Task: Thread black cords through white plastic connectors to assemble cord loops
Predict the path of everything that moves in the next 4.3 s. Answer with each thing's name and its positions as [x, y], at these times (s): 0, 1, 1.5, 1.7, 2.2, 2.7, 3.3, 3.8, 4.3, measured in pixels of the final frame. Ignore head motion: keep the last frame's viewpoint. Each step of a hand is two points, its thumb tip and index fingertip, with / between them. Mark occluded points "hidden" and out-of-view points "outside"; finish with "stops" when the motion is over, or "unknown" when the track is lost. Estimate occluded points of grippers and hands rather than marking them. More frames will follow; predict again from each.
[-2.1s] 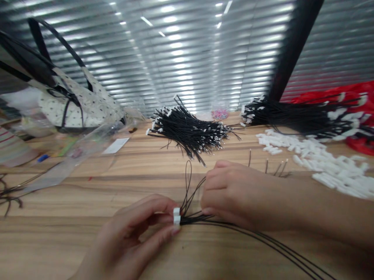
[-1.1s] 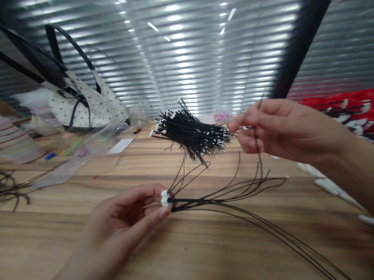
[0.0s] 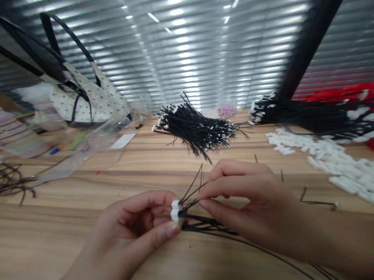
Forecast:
white plastic connector with black cords: [176, 211] [177, 214] [178, 214] [179, 215] [181, 220] [184, 223] [162, 188] [186, 259] [178, 217]
left hand: [180, 225]/[177, 209] [187, 228]/[183, 208] [186, 232]/[183, 209] [189, 235]/[185, 211] [186, 236]/[185, 215] [191, 237]/[189, 217] [172, 198]/[166, 185] unknown
right hand: [204, 201]/[199, 213] [203, 200]/[201, 208] [202, 202]/[202, 210] [202, 204]/[203, 213] [202, 217]/[206, 227] [205, 219]/[207, 232] [212, 169]/[218, 182] [203, 180]/[222, 186] [207, 168]/[228, 178]

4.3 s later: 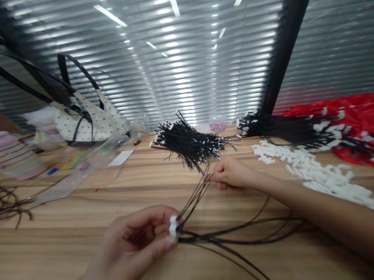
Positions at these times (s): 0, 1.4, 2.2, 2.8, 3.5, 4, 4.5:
white plastic connector with black cords: [174, 226] [167, 203] [174, 219] [176, 222] [177, 223] [178, 227] [173, 222]
left hand: [181, 235]/[178, 221] [173, 211]/[170, 198] [179, 229]/[177, 214] [182, 234]/[180, 218] [185, 238]/[182, 219] [185, 238]/[182, 219] [180, 234]/[177, 218]

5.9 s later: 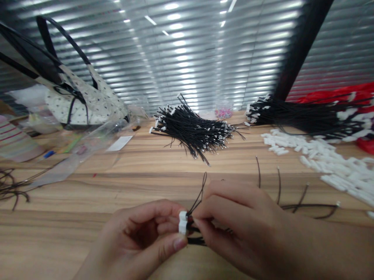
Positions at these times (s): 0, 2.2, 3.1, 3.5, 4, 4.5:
white plastic connector with black cords: [183, 222] [172, 215] [180, 213] [181, 215] [161, 187] [160, 192]
left hand: [187, 238]/[188, 219] [181, 222]/[176, 204] [173, 220]/[183, 204] [173, 224]/[181, 207] [165, 194]/[160, 180] [168, 201]/[163, 184]
right hand: [200, 218]/[203, 230] [210, 173]/[236, 177] [197, 214]/[196, 226] [197, 214]/[200, 225] unknown

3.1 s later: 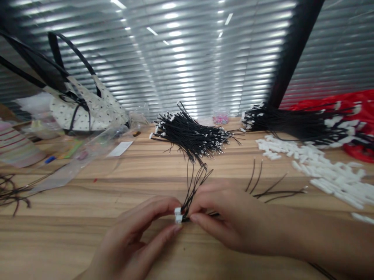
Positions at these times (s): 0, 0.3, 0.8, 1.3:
white plastic connector with black cords: [179, 215] [179, 218] [160, 191] [160, 195]
left hand: [172, 223]/[181, 206] [172, 227]/[179, 209] [165, 197]/[160, 184] [167, 204]/[163, 188]

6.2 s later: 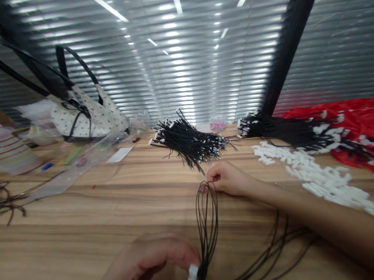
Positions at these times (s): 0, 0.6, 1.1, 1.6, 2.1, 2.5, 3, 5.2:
white plastic connector with black cords: [194, 272] [172, 204] [169, 207] [166, 203] [171, 212] [173, 215] [174, 218] [177, 222]
right hand: [203, 189]/[212, 194] [213, 175]/[223, 180] [213, 190]/[204, 192] [265, 97]/[250, 140] [197, 212]/[198, 218] [200, 209]/[189, 224] [193, 210]/[191, 221] [197, 219]/[198, 230]

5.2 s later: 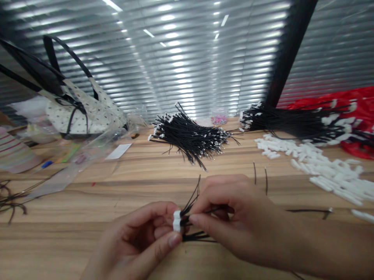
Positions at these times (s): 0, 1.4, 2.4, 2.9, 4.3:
white plastic connector with black cords: [177, 221] [174, 234] [164, 188] [165, 189] [162, 190]
left hand: [185, 228]/[179, 212] [178, 245]/[180, 227] [167, 193]/[167, 180] [170, 195]/[168, 183] [164, 193]/[165, 185]
right hand: [198, 217]/[199, 229] [207, 175]/[212, 184] [204, 197]/[197, 198] [204, 197]/[198, 199] [206, 188]/[203, 193]

